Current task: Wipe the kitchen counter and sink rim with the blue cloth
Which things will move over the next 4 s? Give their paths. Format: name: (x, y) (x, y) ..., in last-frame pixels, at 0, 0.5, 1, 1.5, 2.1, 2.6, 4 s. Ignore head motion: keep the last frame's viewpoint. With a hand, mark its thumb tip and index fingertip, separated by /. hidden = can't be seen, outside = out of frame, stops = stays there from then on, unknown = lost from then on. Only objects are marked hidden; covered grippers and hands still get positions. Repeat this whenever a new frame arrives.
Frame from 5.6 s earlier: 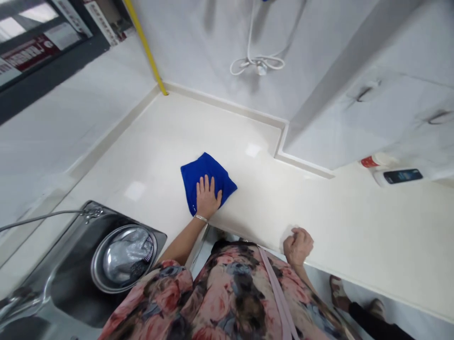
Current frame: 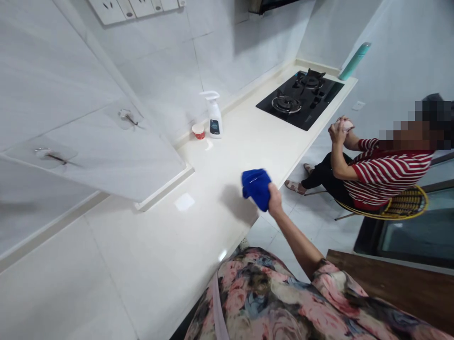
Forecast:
blue cloth: (256, 187) (283, 159) (218, 175) (188, 248) (198, 197) (147, 237) outside
right hand: (271, 184)/(263, 187) (280, 159)/(277, 163) (212, 181)/(211, 180) (192, 260)/(190, 256) (189, 202)/(196, 197) (138, 249)/(144, 237) outside

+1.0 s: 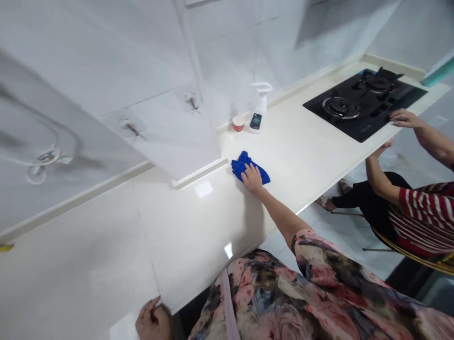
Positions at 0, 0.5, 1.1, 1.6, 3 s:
blue cloth: (249, 169) (210, 231) (226, 186) (176, 211) (173, 331)
left hand: (157, 309)/(159, 300) (156, 313)/(160, 303) outside/(153, 328) (153, 339)/(160, 324) outside
right hand: (242, 174)/(241, 173) (212, 242)/(210, 239) (218, 189)/(223, 186) (168, 219)/(173, 209) outside/(174, 328)

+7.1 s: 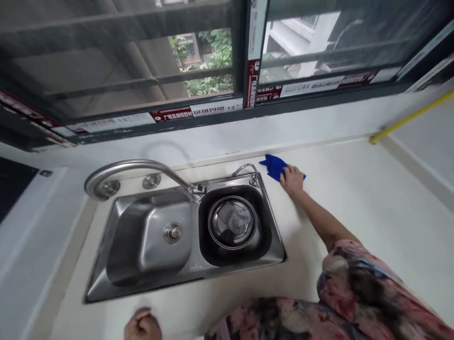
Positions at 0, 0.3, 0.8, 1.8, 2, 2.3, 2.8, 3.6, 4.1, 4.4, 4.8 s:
blue cloth: (279, 169) (280, 199) (245, 211) hidden hidden hidden (190, 178) (207, 180) (227, 182) (239, 178) (215, 188)
right hand: (280, 174)/(281, 169) (282, 207)/(284, 203) (247, 208)/(246, 206) unknown

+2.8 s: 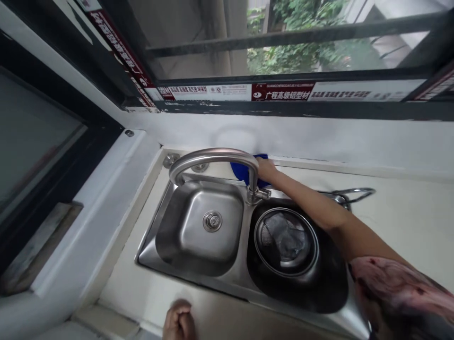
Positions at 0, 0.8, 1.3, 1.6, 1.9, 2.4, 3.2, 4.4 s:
blue cloth: (249, 171) (270, 180) (294, 191) (312, 190) (278, 193) (289, 256) outside hidden
left hand: (182, 312)/(187, 310) (182, 306)/(189, 302) (182, 303)/(187, 297) (183, 305)/(189, 298) (183, 303)/(189, 296) (185, 303)/(191, 297) outside unknown
right hand: (253, 171)/(251, 165) (269, 194)/(269, 178) (301, 202)/(300, 190) (312, 203)/(318, 197) (275, 206)/(279, 191) (307, 247)/(288, 248) outside unknown

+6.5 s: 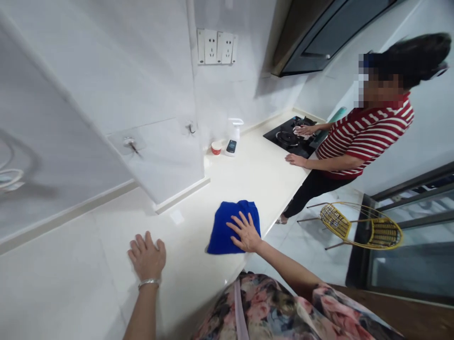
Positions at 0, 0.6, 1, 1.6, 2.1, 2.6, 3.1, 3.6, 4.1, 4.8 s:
blue cloth: (233, 227) (248, 198) (221, 176) (210, 167) (231, 198) (252, 223) (260, 203) (191, 229) (221, 224) (148, 238)
left hand: (159, 241)/(148, 234) (158, 242)/(145, 236) (157, 244)/(145, 239) (157, 243)/(145, 237) (158, 240)/(146, 235) (162, 237)/(149, 230) (112, 312)/(93, 308) outside outside outside
right hand: (232, 238)/(227, 222) (246, 205)/(244, 192) (221, 181)/(215, 174) (207, 172)/(202, 166) (230, 205)/(227, 193) (252, 231)/(248, 220) (251, 208)/(256, 197) (187, 246)/(180, 228) (220, 232)/(215, 220) (151, 247)/(138, 234)

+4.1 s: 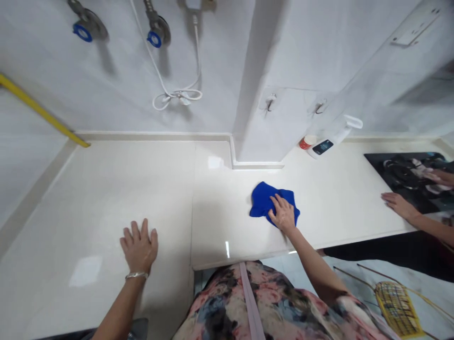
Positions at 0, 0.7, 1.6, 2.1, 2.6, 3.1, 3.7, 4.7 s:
blue cloth: (274, 203) (217, 176) (185, 158) (181, 205) (185, 202) (193, 222) (196, 182) (208, 152)
left hand: (155, 231)/(145, 220) (154, 235)/(144, 220) (154, 235)/(143, 218) (150, 232)/(142, 219) (192, 193)/(187, 184) (202, 216)/(200, 202) (207, 174)/(203, 164) (219, 145)/(220, 139)
right hand: (270, 209)/(270, 197) (216, 183)/(213, 169) (181, 167)/(183, 153) (193, 216)/(182, 200) (279, 231)/(274, 223) (291, 228)/(289, 220) (291, 230)/(290, 223) (291, 232)/(289, 226)

